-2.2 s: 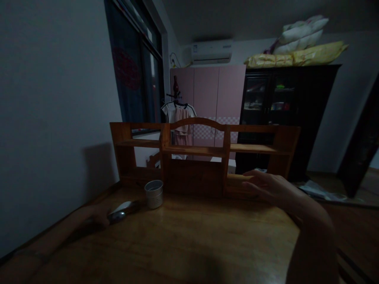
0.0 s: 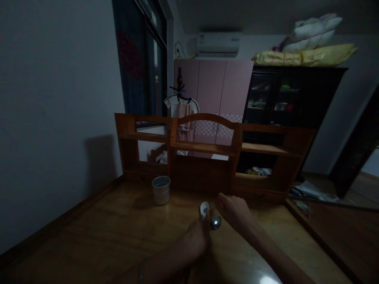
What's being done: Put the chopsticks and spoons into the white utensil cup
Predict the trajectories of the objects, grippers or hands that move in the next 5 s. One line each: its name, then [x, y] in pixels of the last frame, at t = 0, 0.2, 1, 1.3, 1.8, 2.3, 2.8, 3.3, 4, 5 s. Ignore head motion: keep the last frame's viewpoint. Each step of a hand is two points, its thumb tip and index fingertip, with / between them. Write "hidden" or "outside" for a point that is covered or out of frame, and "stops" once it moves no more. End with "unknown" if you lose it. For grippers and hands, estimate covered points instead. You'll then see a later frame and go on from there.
large metal spoon: hidden [217, 225] [210, 249] [211, 246] [212, 240] [213, 239] [210, 235] stops
right hand: [220, 203]/[221, 206] [217, 225]/[215, 226] [211, 235]/[205, 217] [215, 227]/[210, 214] [219, 230]/[212, 228] [220, 231]/[215, 232] [220, 233]/[210, 229] stops

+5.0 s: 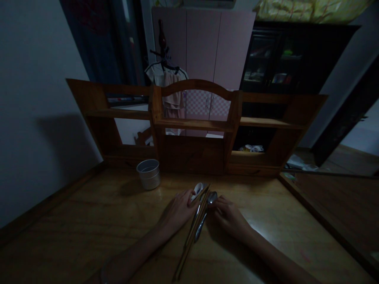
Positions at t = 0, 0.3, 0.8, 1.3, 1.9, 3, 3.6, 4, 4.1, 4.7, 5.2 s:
white utensil cup: [149, 174] [149, 174] [149, 174] [149, 174] [149, 174] [154, 166] [234, 191] [248, 182] [247, 181] [239, 185] [234, 186]
large metal spoon: [205, 215] [202, 210] stops
slim metal spoon: [198, 209] [198, 201] [200, 194] [201, 187] stops
bunch of wooden chopsticks: [192, 232] [187, 227] [184, 225] [184, 224] [188, 230] stops
left hand: [199, 202]/[196, 197] [200, 205]/[199, 196] [195, 201]/[195, 195] [197, 197]/[194, 198] [183, 189]/[185, 187] [164, 165]/[150, 157] [241, 208]/[226, 174] [199, 179]/[200, 169] [188, 175]/[190, 169] [180, 179]/[183, 175] [187, 184]/[188, 178]
right hand: [217, 212]/[207, 210] [216, 216]/[203, 203] [215, 216]/[203, 204] [216, 211]/[206, 203] [216, 208]/[208, 202] [228, 200]/[222, 191] [229, 205]/[245, 178] [238, 187]/[260, 167] [239, 186]/[260, 166] [231, 189]/[248, 170] [229, 190]/[253, 170]

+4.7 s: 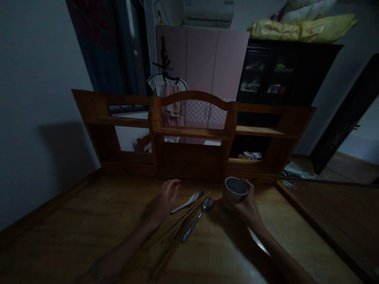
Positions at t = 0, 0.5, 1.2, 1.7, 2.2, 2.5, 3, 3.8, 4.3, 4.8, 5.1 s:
large metal spoon: [198, 218] [198, 218] [198, 218] [198, 218] [197, 220] [202, 220] [202, 229] stops
pair of wooden chopsticks: hidden hidden hidden hidden [182, 177] [187, 181] [178, 184] [197, 196] [209, 199] [210, 204] [216, 204]
left hand: [177, 187]/[180, 183] [183, 193]/[185, 186] [198, 215]/[192, 207] [195, 212]/[191, 210] [181, 187]/[186, 193] [189, 190]/[196, 193] [184, 188]/[187, 190] [207, 213]/[211, 213] [207, 215]/[209, 216] [209, 219]/[214, 202] [209, 218]/[213, 212]
right hand: [227, 198]/[244, 179] [225, 199]/[248, 178] [209, 223]/[202, 219] [211, 221]/[204, 216] [213, 221]/[206, 215] [213, 218]/[206, 210] [201, 244]/[191, 244] [209, 223]/[210, 225] [213, 219]/[212, 220] [215, 221]/[214, 217] [214, 222]/[214, 219]

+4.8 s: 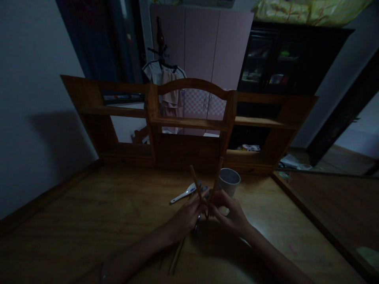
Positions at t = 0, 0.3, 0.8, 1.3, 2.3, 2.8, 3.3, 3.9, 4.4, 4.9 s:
left hand: [206, 205]/[211, 190] [206, 204]/[210, 199] [202, 200]/[203, 200] [206, 204]/[206, 202] [207, 214]/[210, 212] [209, 214]/[211, 214] [207, 215]/[213, 213] [204, 218]/[206, 219] [207, 217]/[209, 218] [208, 218]/[208, 219]
right hand: [212, 207]/[211, 203] [211, 208]/[210, 205] [215, 203]/[216, 202] [211, 207]/[211, 205] [210, 208]/[210, 208] [210, 207]/[210, 209] stops

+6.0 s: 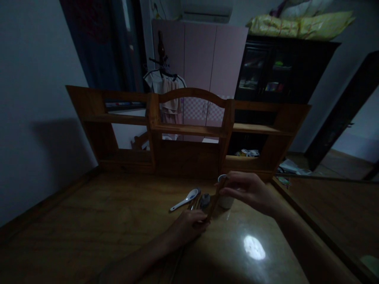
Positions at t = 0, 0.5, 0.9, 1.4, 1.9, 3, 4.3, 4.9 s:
pair of wooden chopsticks: [214, 201] [209, 196] [207, 195] [206, 195] [205, 195] [205, 195] [203, 193] [229, 166]
left hand: [208, 224]/[211, 226] [207, 223]/[210, 221] [207, 218]/[207, 219] [206, 221]/[206, 224] [206, 222]/[205, 225] [206, 222]/[206, 225] [206, 221]/[205, 225] [201, 205]/[204, 210]
right hand: [223, 193]/[219, 190] [210, 180]/[209, 181] [209, 175]/[213, 178] [206, 176]/[211, 179] [204, 179]/[207, 180] [204, 186]/[205, 185] [203, 189]/[204, 189] [237, 159]/[233, 156]

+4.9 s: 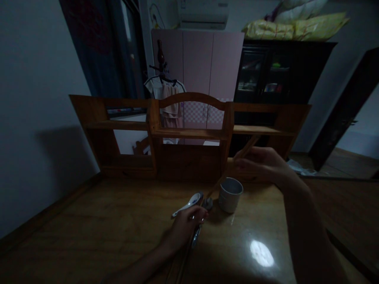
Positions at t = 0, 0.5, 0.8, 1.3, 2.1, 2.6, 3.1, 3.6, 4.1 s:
pair of wooden chopsticks: [230, 170] [245, 165] [238, 170] [234, 173] [232, 173] [231, 173] stops
right hand: [239, 162]/[234, 159] [249, 161]/[246, 160] [237, 168]/[238, 169] [233, 173]/[234, 174] [231, 172]/[231, 173] stops

